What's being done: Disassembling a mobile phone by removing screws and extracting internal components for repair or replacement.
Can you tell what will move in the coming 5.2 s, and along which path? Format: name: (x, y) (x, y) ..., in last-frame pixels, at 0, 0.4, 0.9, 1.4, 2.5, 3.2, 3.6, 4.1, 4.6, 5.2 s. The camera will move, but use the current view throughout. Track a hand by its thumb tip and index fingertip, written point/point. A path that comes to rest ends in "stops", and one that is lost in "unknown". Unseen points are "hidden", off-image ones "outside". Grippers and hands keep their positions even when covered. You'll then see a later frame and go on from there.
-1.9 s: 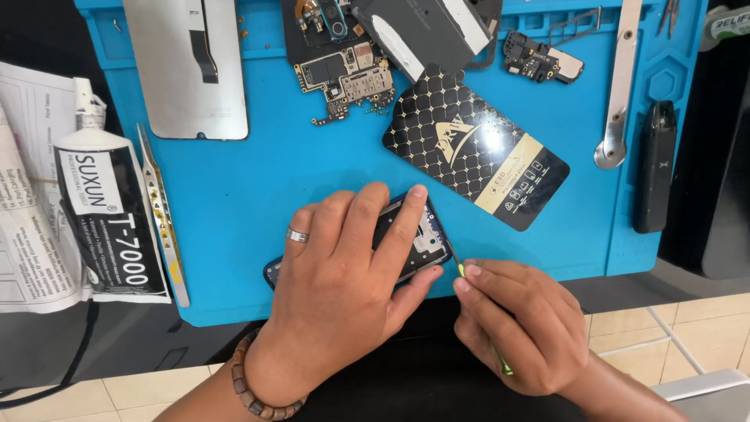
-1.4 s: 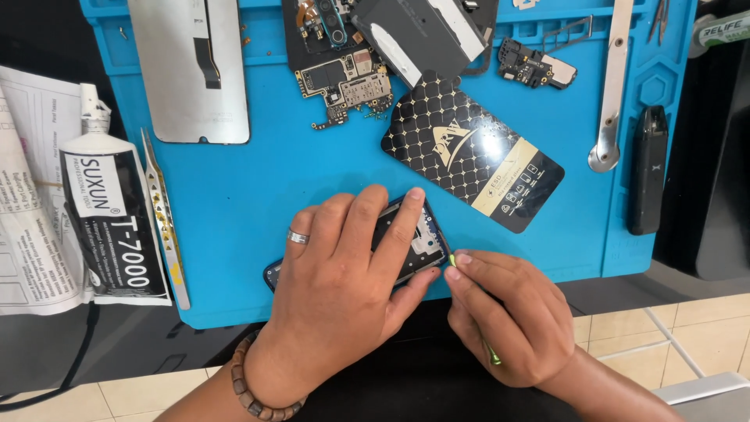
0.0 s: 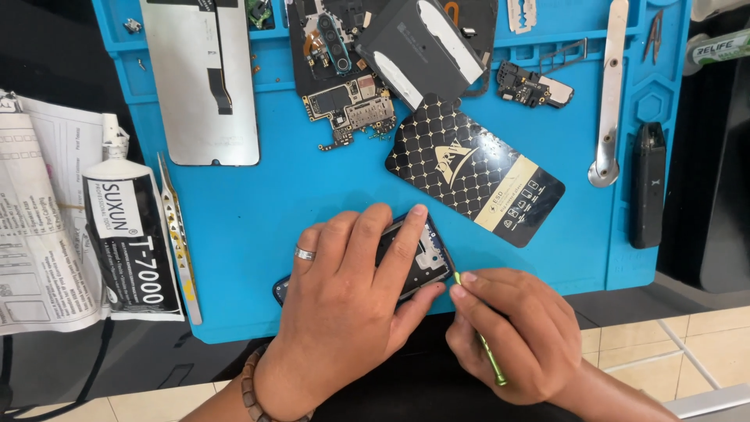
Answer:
green precision screwdriver: (476, 321) (469, 312) (471, 318) (457, 297) (478, 327) (482, 329) (525, 350) (490, 359) (485, 347) (484, 345)
dark blue phone mid-frame: (367, 267) (365, 267) (365, 269) (362, 269) (364, 269) (365, 268) (370, 272) (381, 298) (378, 295) (381, 304)
left hand: (439, 284)/(420, 212) (438, 283)/(419, 212) (437, 283)/(416, 212) (434, 280)/(412, 214) (438, 284)/(410, 215) (438, 286)/(413, 215) (442, 289)/(413, 216) (423, 235)/(424, 257) (418, 221)/(441, 246) (386, 208)/(350, 215)
right hand: (462, 305)/(459, 293) (455, 294)/(450, 281) (458, 298)/(450, 285) (443, 278)/(438, 262) (462, 308)/(456, 296) (464, 313)/(460, 300) (516, 343)/(504, 321) (482, 349)/(463, 333) (476, 342)/(457, 324) (473, 342)/(458, 322)

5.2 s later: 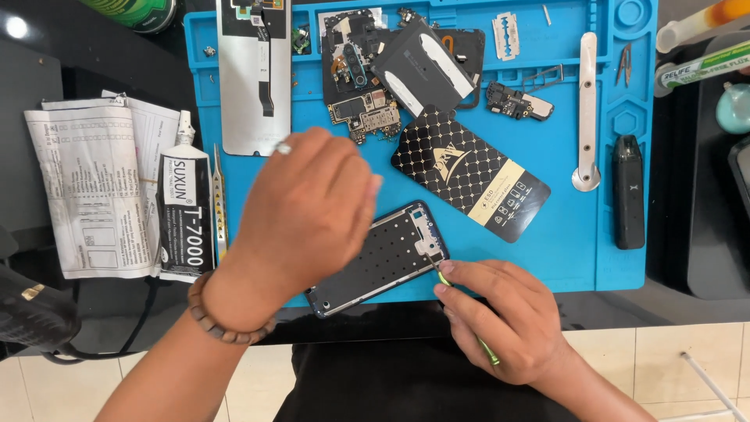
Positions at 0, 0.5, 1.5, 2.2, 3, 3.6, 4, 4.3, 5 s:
green precision screwdriver: (463, 309) (472, 287) (452, 286) (442, 274) (448, 271) (461, 250) (504, 269) (476, 295) (471, 290)
dark blue phone mid-frame: (374, 259) (370, 252) (363, 248) (362, 247) (362, 248) (365, 251) (363, 258) stops
left hand: (381, 179)/(355, 188) (432, 291)/(403, 216) (419, 275)/(407, 202) (418, 272)/(406, 201) (419, 277)/(406, 202) (423, 281)/(399, 206) (416, 295)/(406, 217) (417, 235)/(417, 216) (415, 207)/(407, 224)
right hand: (454, 306)/(442, 290) (450, 274)/(454, 265) (434, 271)/(433, 257) (425, 254)/(426, 243) (428, 251)/(428, 242) (433, 237)/(425, 227) (472, 250)/(468, 239) (449, 286)/(443, 278) (442, 283)/(440, 273)

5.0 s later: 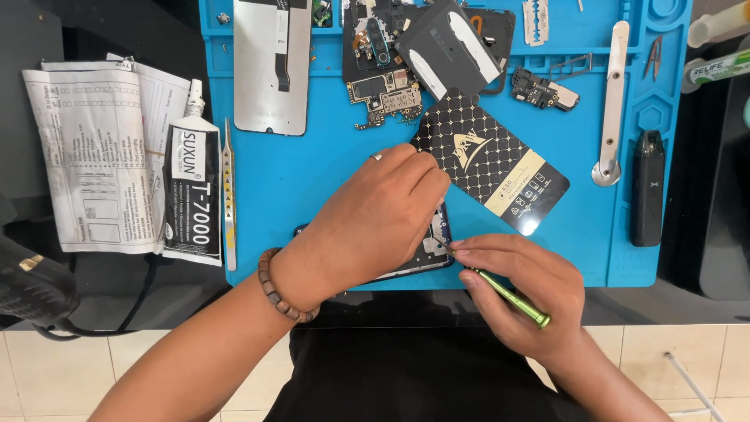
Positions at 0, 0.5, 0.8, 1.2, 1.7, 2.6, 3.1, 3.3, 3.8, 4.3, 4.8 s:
green precision screwdriver: (490, 279) (488, 282) (490, 282) (543, 279) (493, 288) (481, 289) (457, 277) (449, 269) (433, 257) (420, 245) (415, 247)
dark blue phone mid-frame: (375, 243) (374, 248) (374, 248) (377, 247) (387, 235) (379, 218) (375, 215) (372, 215) (371, 219) (363, 219) (364, 219)
left hand: (434, 192)/(424, 209) (350, 159)/(345, 179) (292, 197)/(285, 157) (399, 284)/(417, 224) (432, 299)/(364, 195) (429, 289)/(409, 229) (426, 285)/(411, 231) (425, 285)/(410, 231) (421, 289)/(406, 235) (415, 284)/(406, 230) (414, 285)/(405, 235)
right hand: (460, 271)/(458, 260) (461, 273)/(457, 260) (461, 272)/(458, 259) (519, 267)/(519, 248) (463, 279)/(465, 266) (457, 280)/(457, 266) (439, 269)/(436, 254) (433, 260)/(429, 247) (419, 255)/(412, 234) (406, 247)/(401, 224) (397, 247)/(397, 226)

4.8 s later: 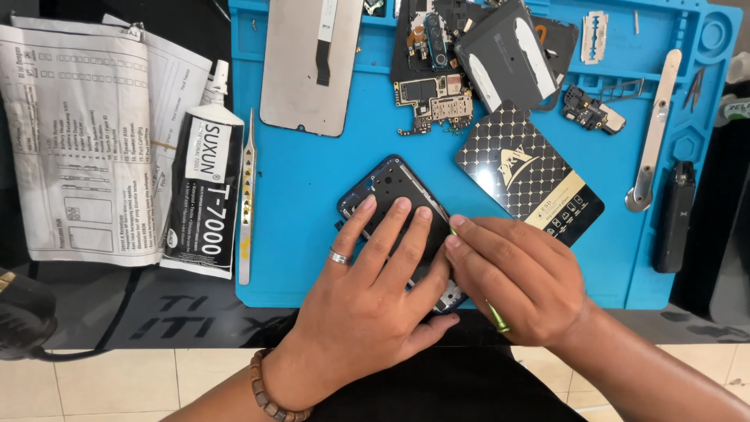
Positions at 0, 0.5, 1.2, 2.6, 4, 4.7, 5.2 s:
green precision screwdriver: (472, 272) (468, 265) (466, 266) (455, 255) (454, 248) (462, 266) (450, 249)
left hand: (463, 311)/(452, 254) (464, 309)/(446, 252) (462, 314)/(447, 254) (464, 312)/(443, 253) (471, 321)/(440, 250) (466, 330)/(445, 252) (469, 327)/(441, 256)
right hand: (452, 270)/(450, 246) (451, 261)/(446, 240) (445, 256)/(444, 241) (431, 249)/(433, 231) (431, 240)/(428, 220) (434, 256)/(436, 236) (424, 240)/(426, 220)

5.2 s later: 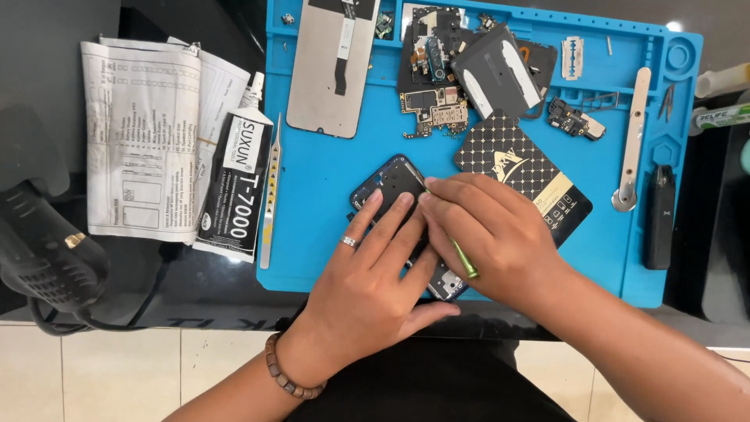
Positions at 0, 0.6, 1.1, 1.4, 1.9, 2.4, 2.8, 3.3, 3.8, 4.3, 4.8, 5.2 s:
green precision screwdriver: (445, 227) (442, 222) (443, 220) (446, 219) (530, 198) (505, 205) (505, 204) (525, 198) (533, 197) (533, 195) (536, 193) (561, 180)
dark blue phone mid-frame: (411, 227) (416, 232) (417, 233) (417, 232) (443, 242) (441, 235) (441, 235) (441, 235) (442, 238) (447, 236) (447, 239) (463, 242)
left hand: (465, 306)/(439, 240) (466, 312)/(447, 237) (465, 313)/(448, 241) (467, 311)/(447, 237) (423, 210)/(424, 177) (411, 160)/(416, 171) (391, 137)/(399, 155) (310, 92)/(293, 142) (439, 199)/(446, 187) (446, 175)/(443, 190) (444, 176)/(442, 188) (450, 133)/(428, 151)
right hand: (423, 219)/(424, 203) (416, 213)/(419, 197) (418, 217)/(420, 199) (423, 215)/(422, 197) (500, 176)/(495, 173) (473, 195)/(469, 187) (476, 194)/(468, 186) (495, 183)/(486, 177) (503, 183)/(496, 171) (501, 178)/(493, 173) (504, 178)/(497, 170) (531, 159)/(518, 154)

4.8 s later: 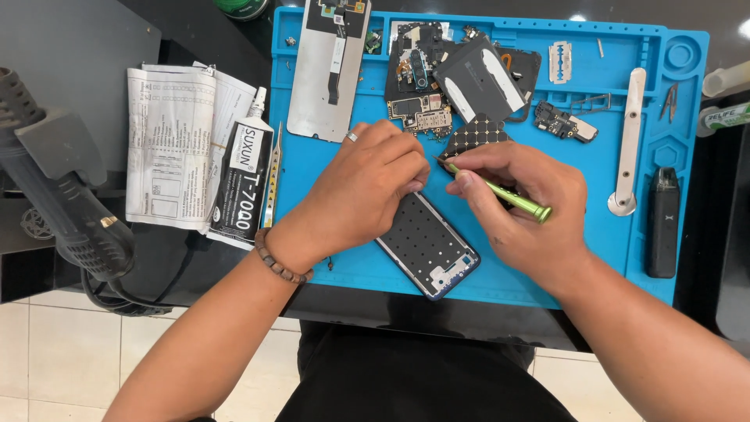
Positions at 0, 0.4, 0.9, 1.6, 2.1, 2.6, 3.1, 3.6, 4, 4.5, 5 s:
green precision screwdriver: (492, 188) (516, 175) (531, 168) (529, 166) (548, 159) (529, 168) (514, 177) (509, 183) (501, 188) (460, 210) (437, 225)
dark blue phone mid-frame: (414, 231) (417, 231) (419, 233) (419, 231) (415, 230) (414, 229) (393, 236) (364, 243) (364, 243) (376, 241) (338, 238)
left hand: (417, 175)/(415, 186) (398, 131)/(386, 148) (427, 210)/(435, 195) (419, 180)/(421, 196) (337, 50)/outside (490, 315)/(427, 190) (420, 309)/(421, 218) outside outside (433, 289)/(395, 215) (360, 293)/(373, 239)
right hand: (461, 174)/(457, 167) (487, 156)/(476, 151) (506, 150)/(494, 143) (502, 149)/(493, 140) (528, 136)/(513, 130) (501, 151)/(495, 137) (486, 160)/(479, 148) (481, 164)/(474, 154) (472, 172)/(465, 162) (430, 204)/(428, 188) (411, 224)/(402, 209)

